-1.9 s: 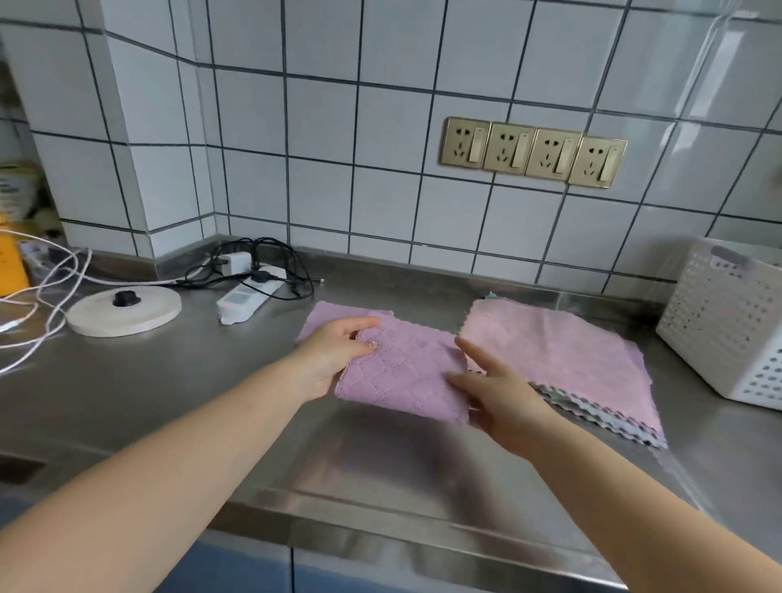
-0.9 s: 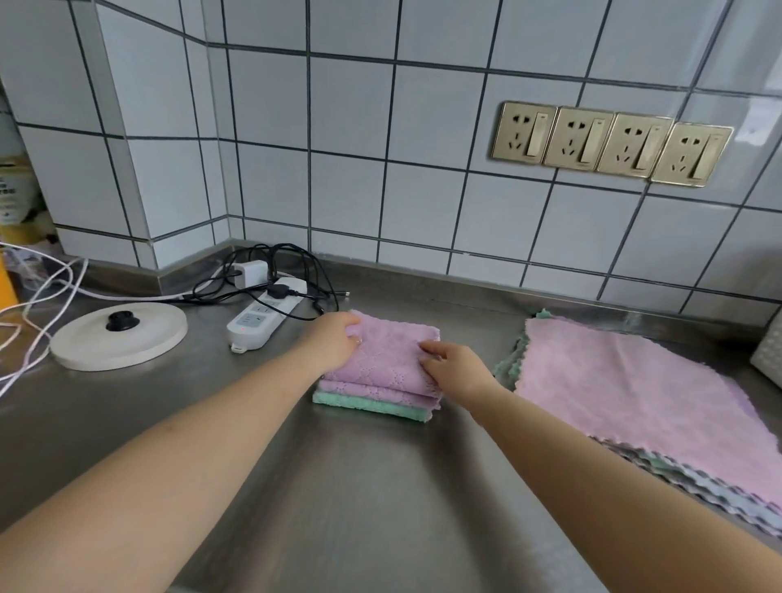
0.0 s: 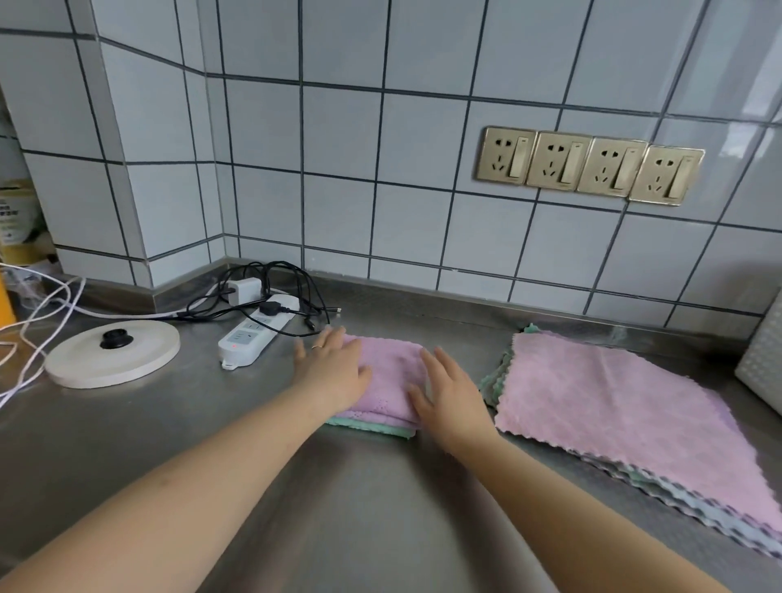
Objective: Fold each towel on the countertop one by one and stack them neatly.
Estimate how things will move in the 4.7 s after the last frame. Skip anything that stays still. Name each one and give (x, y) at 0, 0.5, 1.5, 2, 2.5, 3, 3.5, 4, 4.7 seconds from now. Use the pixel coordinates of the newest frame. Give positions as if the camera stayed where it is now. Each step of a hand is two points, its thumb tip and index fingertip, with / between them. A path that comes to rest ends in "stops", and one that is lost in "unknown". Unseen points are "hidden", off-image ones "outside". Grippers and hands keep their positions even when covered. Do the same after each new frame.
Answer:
pink and green towel: (626, 416) (626, 416) (613, 396) (623, 396) (627, 543) outside (590, 568) (581, 551) (583, 556)
left hand: (369, 362)/(358, 333) (551, 434)/(553, 408) (529, 419)/(542, 424) (527, 386)/(548, 379) (551, 549)/(549, 565) (492, 558)/(491, 537) (463, 492)/(457, 469) (462, 479)/(455, 449) (567, 560)/(545, 488)
right hand: (411, 380)/(423, 345) (617, 485)/(609, 452) (693, 468)/(664, 461) (762, 453)/(733, 431) outside outside (764, 552)/(777, 565) (740, 520)/(757, 533) (589, 576)/(585, 506)

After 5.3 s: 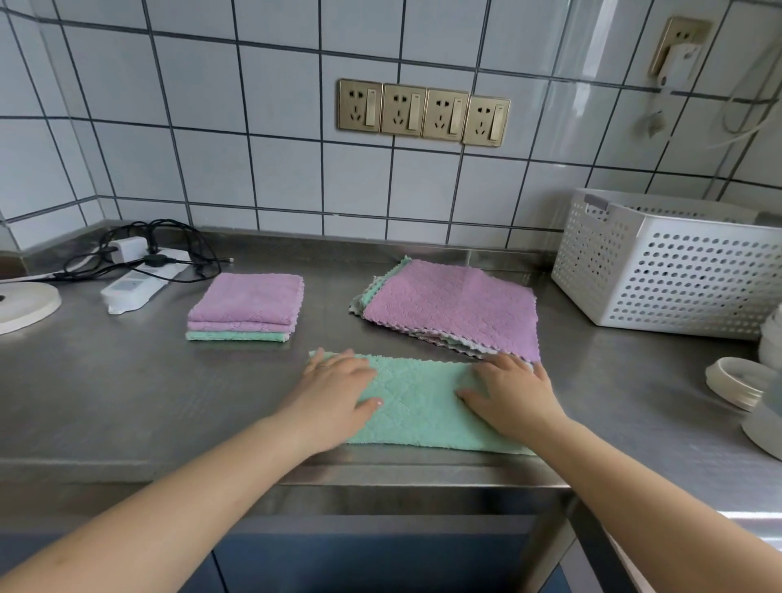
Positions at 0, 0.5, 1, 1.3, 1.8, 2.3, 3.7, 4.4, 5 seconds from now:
pink and green towel: (418, 401) (406, 395) (387, 436) (373, 448) (369, 427) (376, 388) (382, 383) (375, 375) (265, 273)
left hand: (387, 398)/(380, 365) (407, 442)/(423, 436) (321, 415)/(339, 423) (304, 445)/(343, 420) (301, 450)/(349, 439) (338, 381)/(347, 354) (371, 375)/(367, 345) (340, 362)/(351, 328) (242, 261)/(243, 241)
right hand: (458, 384)/(469, 360) (423, 357)/(410, 358) (438, 409)/(429, 407) (430, 454)/(406, 420) (417, 439)/(423, 452) (414, 373)/(431, 391) (390, 379)/(403, 351) (419, 374)/(414, 322) (298, 275)/(298, 264)

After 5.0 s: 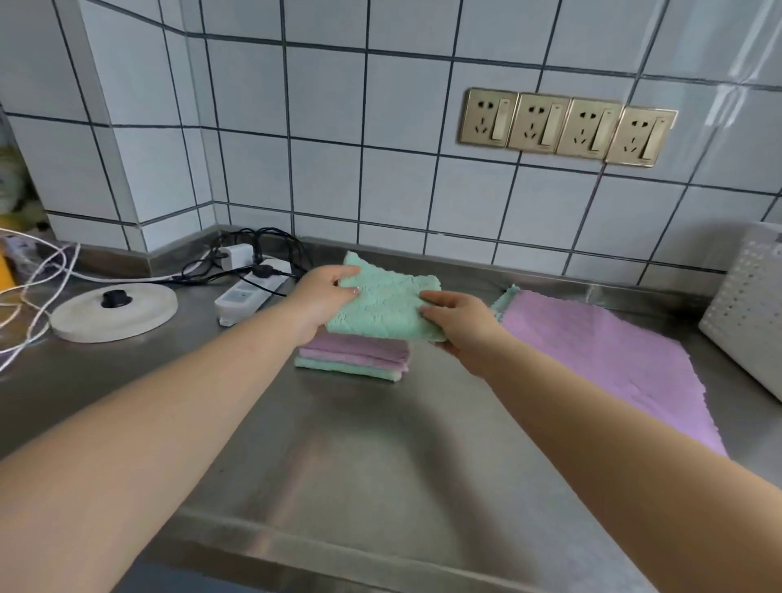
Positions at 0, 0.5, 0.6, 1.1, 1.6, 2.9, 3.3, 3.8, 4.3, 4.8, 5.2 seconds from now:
pink and green towel: (385, 303) (361, 315) (360, 314) (363, 322) (373, 319) (357, 316) stops
purple and grey towel: (605, 361) (605, 361) (605, 361) (605, 361) (605, 361) (596, 341) (603, 349) (568, 493) (554, 516) (533, 468) (529, 458)
left hand: (359, 286)/(358, 263) (332, 300)/(337, 286) (333, 299)/(336, 285) (356, 311)/(353, 301) (352, 301)/(345, 309) (497, 354)/(519, 361) (527, 346)/(536, 345) (493, 506)/(453, 497) (433, 471)/(436, 467) (420, 408)/(411, 396) (426, 397)/(416, 377)
right hand: (418, 307)/(415, 293) (384, 319)/(384, 313) (387, 311)/(386, 304) (370, 316)/(370, 299) (419, 315)/(410, 310) (624, 388)/(615, 383) (687, 379)/(679, 373) (654, 527)/(663, 541) (690, 548)/(685, 544) (628, 437)/(641, 446) (626, 428)/(639, 439)

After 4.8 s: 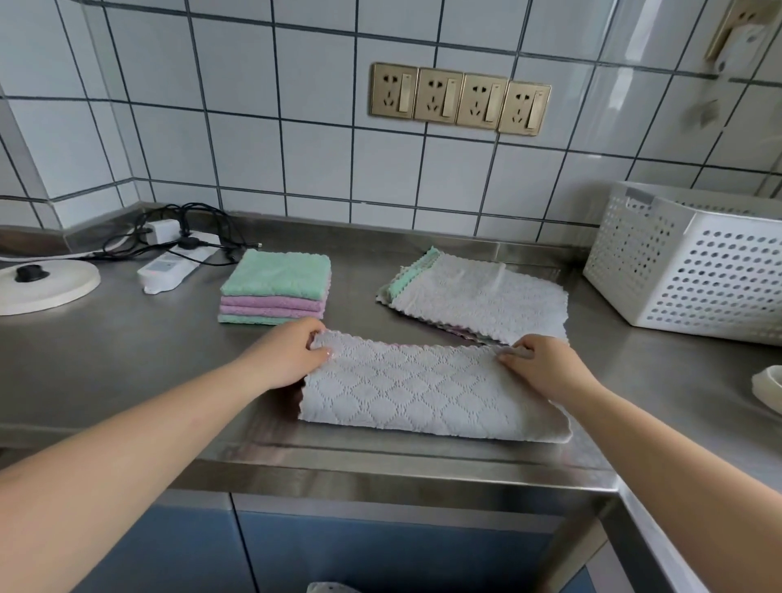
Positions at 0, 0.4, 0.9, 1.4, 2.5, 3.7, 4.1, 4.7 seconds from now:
purple and grey towel: (430, 388) (429, 382) (433, 385) (423, 384) (432, 401) (410, 409) (406, 404) (409, 399)
left hand: (331, 346)/(325, 337) (338, 337)/(331, 323) (409, 367)/(420, 351) (388, 373)/(381, 339) (376, 432)/(391, 431) (361, 429)/(383, 423) (374, 389)/(362, 322) (380, 386)/(374, 342)
right hand: (499, 352)/(511, 360) (500, 348)/(512, 356) (423, 364)/(419, 343) (451, 384)/(466, 350) (444, 357)/(432, 360) (475, 445)/(466, 447) (449, 399)/(452, 382) (458, 389)/(445, 370)

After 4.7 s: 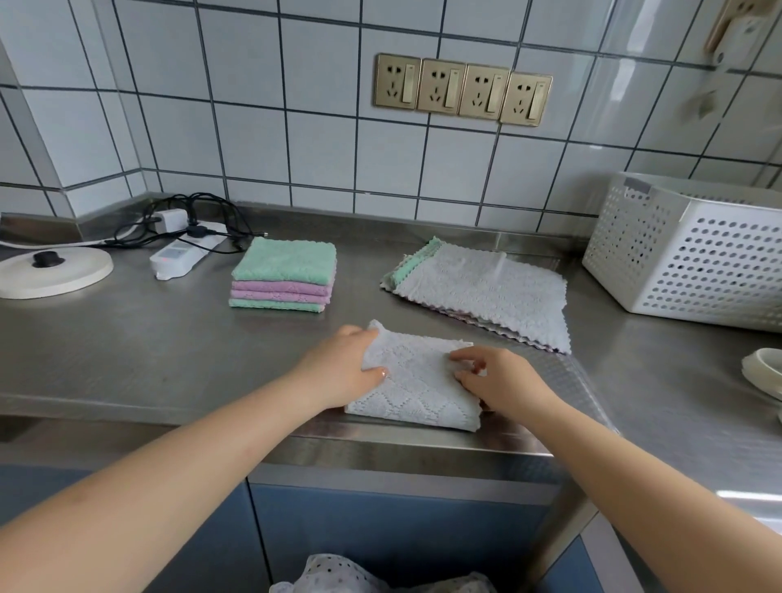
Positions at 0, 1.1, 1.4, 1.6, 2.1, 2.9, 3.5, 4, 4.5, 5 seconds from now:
purple and grey towel: (413, 379) (412, 378) (404, 373) (400, 368) (330, 276) (287, 252) (291, 261) (297, 257) (290, 254) (290, 254)
left hand: (386, 364)/(379, 324) (386, 359)/(381, 334) (373, 359)/(376, 319) (374, 360)/(387, 321) (310, 258)/(311, 229) (263, 244)/(263, 229) (282, 250)/(287, 241) (281, 246)/(280, 229) (407, 273)/(412, 260) (457, 303)/(452, 308)
right hand: (460, 368)/(448, 350) (437, 387)/(454, 350) (435, 385)/(445, 337) (431, 380)/(439, 331) (360, 281)/(366, 256) (309, 249)/(318, 240) (290, 250)/(295, 246) (310, 253)/(327, 241) (466, 280)/(462, 280) (504, 300)/(502, 311)

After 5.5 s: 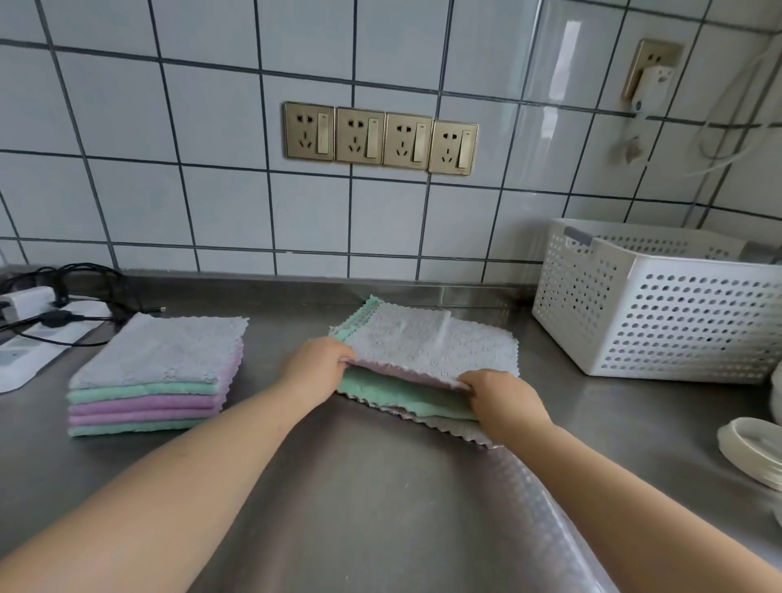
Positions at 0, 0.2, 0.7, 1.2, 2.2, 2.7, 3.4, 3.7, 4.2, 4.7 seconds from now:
grey and purple towel: (428, 345) (414, 330) (378, 462) (384, 542) (390, 484) (392, 487) (375, 491) (377, 497) (372, 501) (330, 567)
left hand: (334, 361)/(348, 375) (332, 319)/(354, 316) (282, 474)/(273, 486) (244, 538)/(205, 543) (258, 431)/(249, 441) (357, 474)/(372, 451) (314, 492)/(299, 436) (395, 583)/(408, 548) outside (223, 555)/(242, 557)
right hand: (482, 390)/(458, 392) (492, 352)/(470, 335) (480, 486)/(503, 508) (496, 525)/(506, 544) (480, 434)/(500, 450) (362, 478)/(360, 440) (422, 489)/(439, 437) (403, 458)/(383, 445) (392, 442)/(377, 442) (395, 517)/(381, 510)

